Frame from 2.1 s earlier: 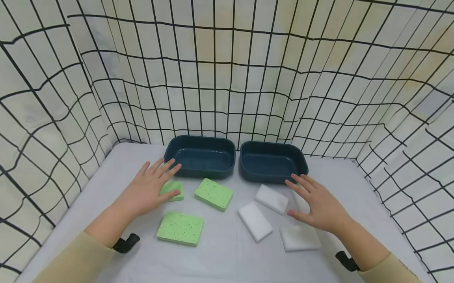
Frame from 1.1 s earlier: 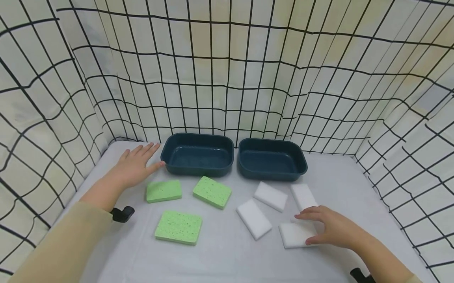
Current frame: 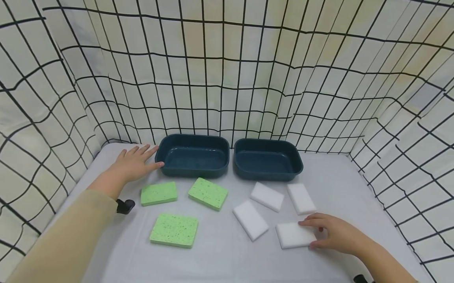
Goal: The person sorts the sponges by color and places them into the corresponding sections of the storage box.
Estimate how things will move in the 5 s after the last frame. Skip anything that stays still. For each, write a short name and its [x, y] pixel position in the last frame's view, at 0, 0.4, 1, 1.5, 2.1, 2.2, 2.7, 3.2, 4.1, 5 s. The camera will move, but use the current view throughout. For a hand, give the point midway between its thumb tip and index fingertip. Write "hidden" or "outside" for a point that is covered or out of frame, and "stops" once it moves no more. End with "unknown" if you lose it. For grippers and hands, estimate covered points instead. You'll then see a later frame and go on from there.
white sponge: [296, 234] [295, 232] [293, 220] [276, 202] [241, 177] [237, 175] [214, 160] [200, 157] stops
right hand: [294, 236] [294, 233] [293, 220] [277, 202] [243, 177] [238, 175] [214, 159] [199, 155] [197, 157] [197, 151]

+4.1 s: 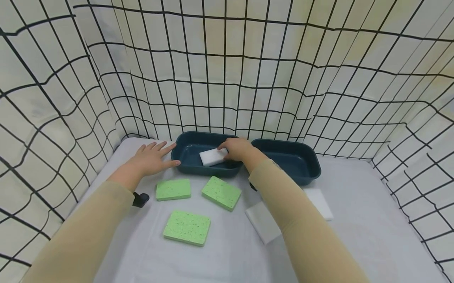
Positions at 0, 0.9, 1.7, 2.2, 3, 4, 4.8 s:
white sponge: [320, 204] [320, 204] [320, 204] [320, 204] [320, 204] [325, 204] [337, 192]
right hand: [212, 155] [213, 150] [252, 178] [298, 199] [306, 206] [315, 208] [329, 197]

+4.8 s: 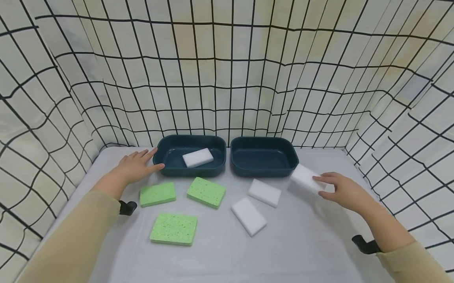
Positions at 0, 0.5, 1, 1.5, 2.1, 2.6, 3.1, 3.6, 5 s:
white sponge: [309, 179] [298, 167] [256, 157] [214, 152] [201, 157] [197, 160] [189, 162] stops
right hand: [307, 186] [298, 174] [255, 162] [214, 154] [200, 159] [197, 161] [190, 163] [191, 159] [258, 180]

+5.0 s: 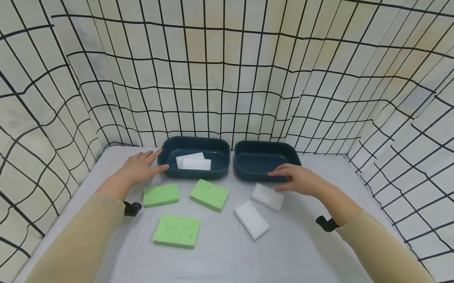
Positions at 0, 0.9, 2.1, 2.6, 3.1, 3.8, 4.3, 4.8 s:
white sponge: [267, 197] [267, 197] [272, 192] [261, 174] [230, 160] [208, 154] [197, 156] [207, 153]
right hand: [262, 183] [264, 201] [268, 197] [260, 178] [229, 163] [205, 158] [196, 160] [204, 157]

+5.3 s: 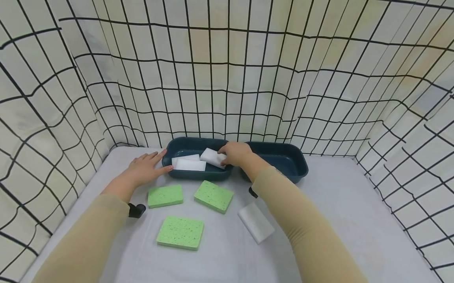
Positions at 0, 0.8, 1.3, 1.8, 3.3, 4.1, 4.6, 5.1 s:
white sponge: [256, 222] [256, 222] [256, 222] [256, 222] [256, 207] [230, 165] [213, 158] [210, 163]
right hand: [211, 159] [219, 159] [241, 184] [250, 213] [250, 213] [230, 173] [212, 162] [208, 165]

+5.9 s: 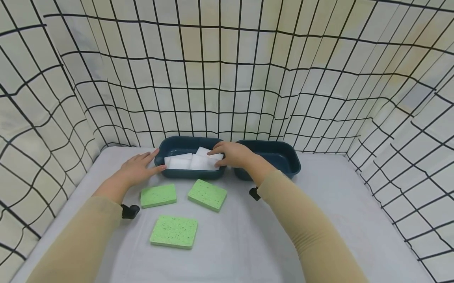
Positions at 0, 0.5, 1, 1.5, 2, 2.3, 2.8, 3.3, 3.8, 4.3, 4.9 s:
right hand: [203, 161] [215, 157] [247, 152] [277, 155] [281, 158] stops

